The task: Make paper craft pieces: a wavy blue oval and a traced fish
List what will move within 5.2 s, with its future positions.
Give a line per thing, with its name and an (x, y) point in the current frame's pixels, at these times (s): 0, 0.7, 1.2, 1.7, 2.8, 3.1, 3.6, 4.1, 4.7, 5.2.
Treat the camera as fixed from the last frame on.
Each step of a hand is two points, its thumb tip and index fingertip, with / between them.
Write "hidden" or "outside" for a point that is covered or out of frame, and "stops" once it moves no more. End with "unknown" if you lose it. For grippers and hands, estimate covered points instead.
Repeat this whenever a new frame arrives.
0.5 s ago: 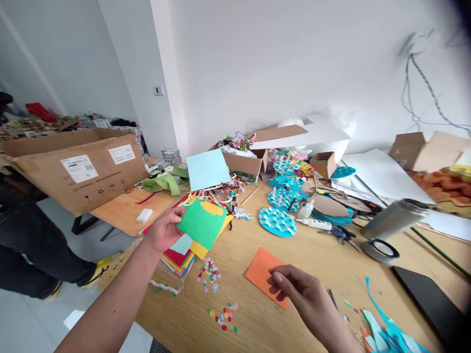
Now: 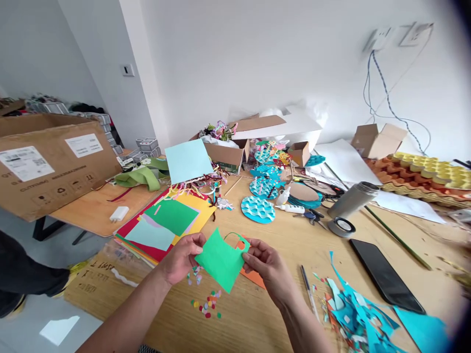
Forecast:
green paper with oval cutout: (222, 259) (186, 228) (170, 223) (163, 243) (232, 235) (233, 242) (231, 242) (245, 258) (247, 261) (246, 264)
left hand: (204, 251)/(204, 250) (179, 233)/(173, 225) (160, 227)/(156, 223) (155, 242)/(149, 246) (217, 243)/(215, 235) (222, 244)/(221, 232) (223, 244)/(220, 230) (229, 264)/(236, 245) (227, 265)/(235, 253) (178, 232)/(181, 229)
right hand: (243, 253)/(241, 243) (260, 272)/(258, 253) (262, 266)/(259, 254) (250, 261)/(247, 253) (246, 232)/(247, 227) (244, 235)/(243, 230) (252, 270)/(251, 257) (271, 257)/(266, 254) (256, 266)/(256, 260) (260, 264)/(258, 260)

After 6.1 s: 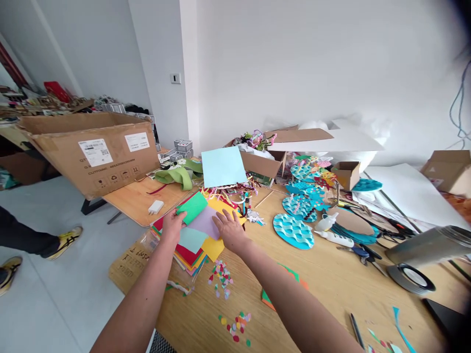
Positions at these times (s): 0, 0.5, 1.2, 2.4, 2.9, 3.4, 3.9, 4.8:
green paper piece: (193, 207) (187, 205) (204, 219) stops
lilac paper sheet: (205, 223) (210, 212) (318, 269) (373, 291) (324, 285) (289, 295) stops
large yellow paper sheet: (218, 235) (218, 235) (218, 235) (218, 235) (218, 235) (218, 235) (218, 235) (222, 216)
light blue paper piece: (191, 239) (191, 239) (191, 239) (191, 239) (191, 239) (191, 239) (191, 239) (171, 226)
left hand: (188, 212)/(185, 210) (181, 210)/(180, 209) (206, 238)/(208, 227) (278, 267)/(296, 257) (283, 279)/(287, 278) (199, 246)/(202, 234) stops
right hand: (224, 230)/(214, 219) (233, 216)/(227, 213) (353, 296)/(340, 286) (386, 316)/(351, 291) (328, 305)/(318, 289) unknown

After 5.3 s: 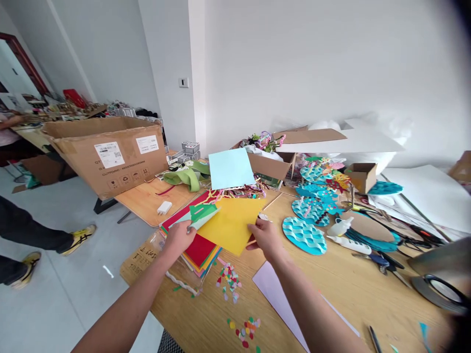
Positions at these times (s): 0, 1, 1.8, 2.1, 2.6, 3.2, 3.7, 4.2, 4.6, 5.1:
green paper piece: (203, 212) (207, 217) (207, 221) (217, 213) (220, 216) stops
large yellow paper sheet: (232, 223) (295, 288) stops
light blue paper piece: (199, 222) (183, 221) (180, 224) (191, 225) (179, 190) (209, 205) (228, 170) (223, 176) stops
left hand: (192, 228)/(192, 232) (200, 234)/(199, 227) (188, 244)/(196, 240) (190, 239)/(195, 239) (164, 191)/(159, 190) (212, 226)/(222, 223) (212, 226)/(215, 211) (211, 229)/(216, 225) (203, 233)/(212, 231) (206, 232)/(212, 227)
right hand: (247, 229)/(243, 227) outside (223, 227)/(225, 222) (237, 204)/(237, 202) (238, 206)/(238, 207) (223, 203)/(220, 199) (238, 161)/(241, 161) (241, 163)/(244, 154) (229, 218)/(228, 212) (303, 316)/(303, 284)

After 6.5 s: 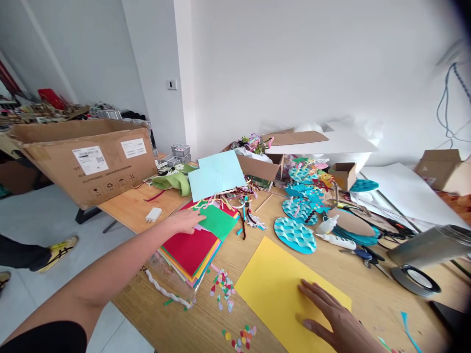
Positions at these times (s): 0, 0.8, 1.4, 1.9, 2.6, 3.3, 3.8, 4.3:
green paper piece: (218, 221) (217, 190) (216, 184) (218, 189) (220, 202) (218, 213) (216, 224) (207, 221)
red paper sheet: (190, 247) (190, 247) (190, 247) (183, 228) (183, 225) (226, 188) (326, 223) (324, 285)
left hand: (191, 229)/(206, 218) (194, 198)/(193, 202) (195, 196)/(191, 194) (196, 199)/(193, 196) (196, 206)/(194, 202) unknown
right hand: (302, 317)/(298, 286) (199, 264)/(200, 247) (186, 272)/(190, 246) (190, 256)/(190, 249) (212, 222)/(203, 222) (268, 193)/(264, 190) (396, 259)/(379, 245) (281, 348)/(277, 301)

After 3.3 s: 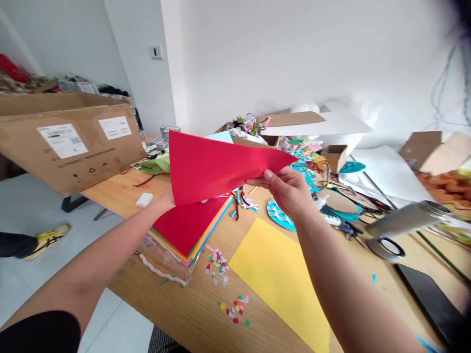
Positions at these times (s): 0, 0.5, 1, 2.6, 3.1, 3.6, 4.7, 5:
green paper piece: (211, 196) (209, 207) (200, 205) stops
red paper sheet: (219, 167) (331, 200) (320, 261) (288, 270) stops
red paper sheet: (188, 224) (188, 224) (188, 224) (188, 224) (188, 224) (168, 223) (165, 229) (165, 229)
right hand: (265, 173)/(260, 169) (395, 233)/(379, 220) (275, 318)/(272, 277) unknown

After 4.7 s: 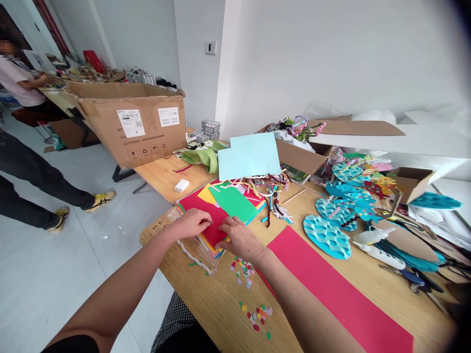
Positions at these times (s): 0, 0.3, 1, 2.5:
red paper sheet: (210, 217) (210, 217) (210, 216) (213, 206)
left hand: (209, 223)/(213, 226) (209, 223)/(213, 226) (208, 224)/(211, 227) (206, 211)/(211, 193)

